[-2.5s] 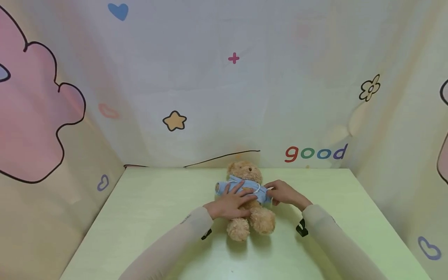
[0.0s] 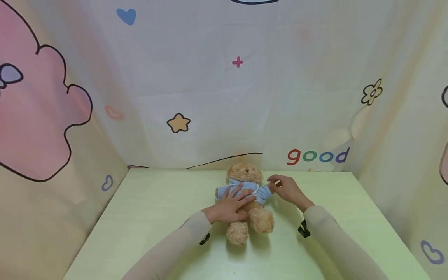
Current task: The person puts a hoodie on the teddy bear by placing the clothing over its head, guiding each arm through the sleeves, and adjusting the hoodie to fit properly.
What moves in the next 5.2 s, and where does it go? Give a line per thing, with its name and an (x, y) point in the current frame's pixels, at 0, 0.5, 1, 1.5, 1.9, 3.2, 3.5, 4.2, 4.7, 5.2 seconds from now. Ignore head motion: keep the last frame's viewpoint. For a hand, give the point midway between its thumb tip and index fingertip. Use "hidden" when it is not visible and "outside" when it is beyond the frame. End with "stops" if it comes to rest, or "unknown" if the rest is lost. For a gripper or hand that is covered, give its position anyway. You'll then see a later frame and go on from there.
left hand: (253, 200) (226, 182) (225, 184) (226, 185) (231, 185) (228, 187) (224, 188) (227, 189) (227, 192) (229, 185)
right hand: (267, 180) (250, 190) (244, 195) stops

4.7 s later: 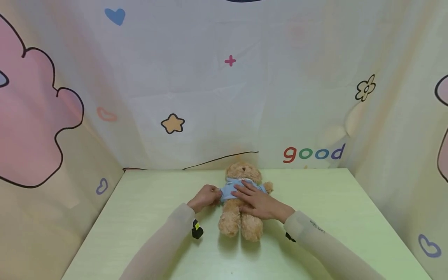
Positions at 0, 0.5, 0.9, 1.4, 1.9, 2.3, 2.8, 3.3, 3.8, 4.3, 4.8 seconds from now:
tan teddy bear: (241, 201) (242, 202) (240, 202) (238, 199) (241, 200) (243, 199) (236, 198) (231, 196) (234, 197) stops
light blue toy hoodie: (238, 189) (238, 189) (236, 190) (236, 189) (240, 189) (241, 188) (240, 183) (237, 175) (235, 175) (235, 180) (237, 181)
left hand: (223, 191) (225, 184) (223, 189) (219, 187) (220, 188) (222, 191) (226, 182) (229, 177) (230, 184) (227, 194) (232, 195)
right hand: (238, 196) (239, 197) (236, 197) (247, 182) (265, 185) (261, 183) (247, 191) (238, 191) (247, 182) (243, 190) (245, 193)

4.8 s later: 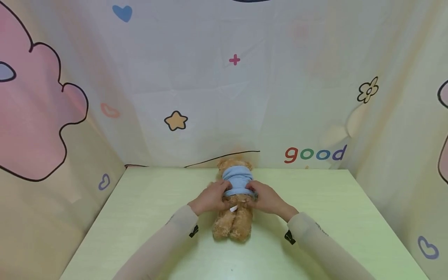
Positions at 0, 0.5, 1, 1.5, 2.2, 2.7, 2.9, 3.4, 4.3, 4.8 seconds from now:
left hand: (233, 194) (233, 195) (232, 199) (231, 170) (231, 180) (230, 196) (231, 195) (221, 197) (236, 179) (236, 189)
right hand: (246, 192) (245, 194) (250, 199) (248, 169) (244, 177) (250, 198) (250, 197) (254, 199) (250, 186) (247, 186)

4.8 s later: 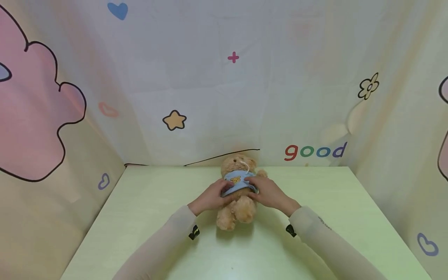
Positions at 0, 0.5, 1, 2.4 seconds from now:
tan teddy bear: (238, 191) (243, 196) (245, 198) (243, 192)
light blue toy hoodie: (239, 182) (241, 188) (243, 195) (241, 185)
left hand: (236, 187) (237, 197) (237, 203) (222, 181)
right hand: (247, 184) (249, 195) (254, 205) (266, 176)

